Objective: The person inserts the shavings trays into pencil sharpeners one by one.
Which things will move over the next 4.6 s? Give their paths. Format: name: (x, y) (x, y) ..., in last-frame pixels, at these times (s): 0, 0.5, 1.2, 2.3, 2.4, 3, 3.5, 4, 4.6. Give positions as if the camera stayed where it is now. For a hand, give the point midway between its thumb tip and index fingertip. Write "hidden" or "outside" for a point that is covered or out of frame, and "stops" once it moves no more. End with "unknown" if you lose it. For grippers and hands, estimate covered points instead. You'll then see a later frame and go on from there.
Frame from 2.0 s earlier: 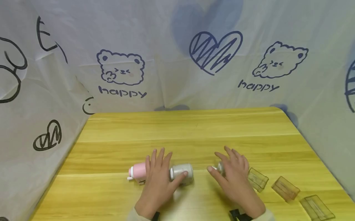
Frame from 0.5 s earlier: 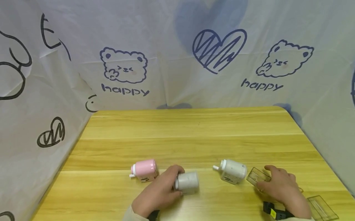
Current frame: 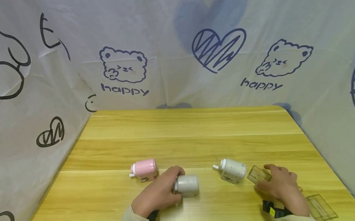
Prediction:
white pencil sharpener with cartoon print: (234, 171) (234, 171) (234, 171) (234, 171) (234, 165) (235, 161) (234, 154) stops
clear gray shavings tray: (258, 176) (257, 177) (259, 168) (213, 176) (213, 177) (214, 180) (212, 183) (209, 184) (207, 183)
right hand: (254, 171) (254, 175) (256, 165) (213, 175) (213, 175) (214, 177) (213, 179) stops

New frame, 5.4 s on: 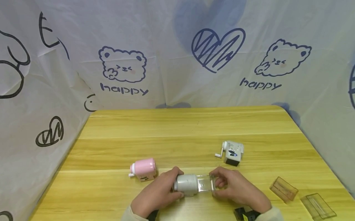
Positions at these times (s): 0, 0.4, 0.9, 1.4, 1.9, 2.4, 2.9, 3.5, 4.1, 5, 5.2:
right hand: (208, 181) (208, 182) (207, 183) (205, 184) (204, 184) (203, 183) (201, 183) (201, 183) stops

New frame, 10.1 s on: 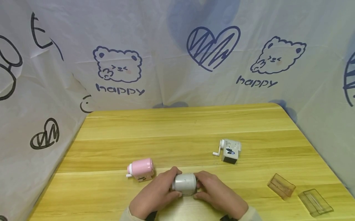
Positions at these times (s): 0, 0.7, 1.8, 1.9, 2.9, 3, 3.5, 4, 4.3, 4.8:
gray pencil sharpener: (185, 184) (185, 184) (185, 184) (185, 184) (185, 183) (186, 180) (184, 166) stops
clear pinkish-brown shavings tray: (281, 186) (281, 186) (281, 186) (281, 186) (281, 186) (281, 186) (281, 186) (279, 184) (274, 184) (263, 180)

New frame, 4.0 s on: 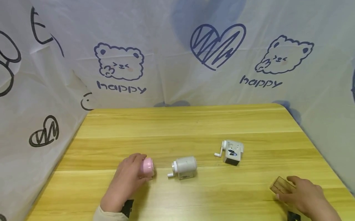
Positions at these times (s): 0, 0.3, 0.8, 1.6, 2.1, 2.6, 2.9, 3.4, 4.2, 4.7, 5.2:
pink pencil sharpener: (146, 168) (146, 168) (145, 168) (155, 182) (181, 195) (186, 197) stops
clear pinkish-brown shavings tray: (282, 187) (277, 187) (266, 182) (263, 183) (256, 180) (241, 182) (228, 186) (218, 190) (210, 196) (206, 199) (205, 201)
left hand: (149, 164) (147, 165) (146, 165) (159, 177) (180, 191) stops
right hand: (274, 184) (270, 184) (263, 178) (262, 178) (255, 178) (240, 180) (229, 182) (219, 187) (213, 193) (210, 196) (208, 198)

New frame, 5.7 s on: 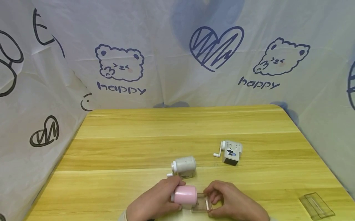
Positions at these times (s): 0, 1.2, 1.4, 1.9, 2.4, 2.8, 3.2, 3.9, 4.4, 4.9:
right hand: (205, 199) (203, 196) (203, 196) (201, 196) (201, 196) (200, 196) (199, 196) (199, 196) (198, 196) (196, 197)

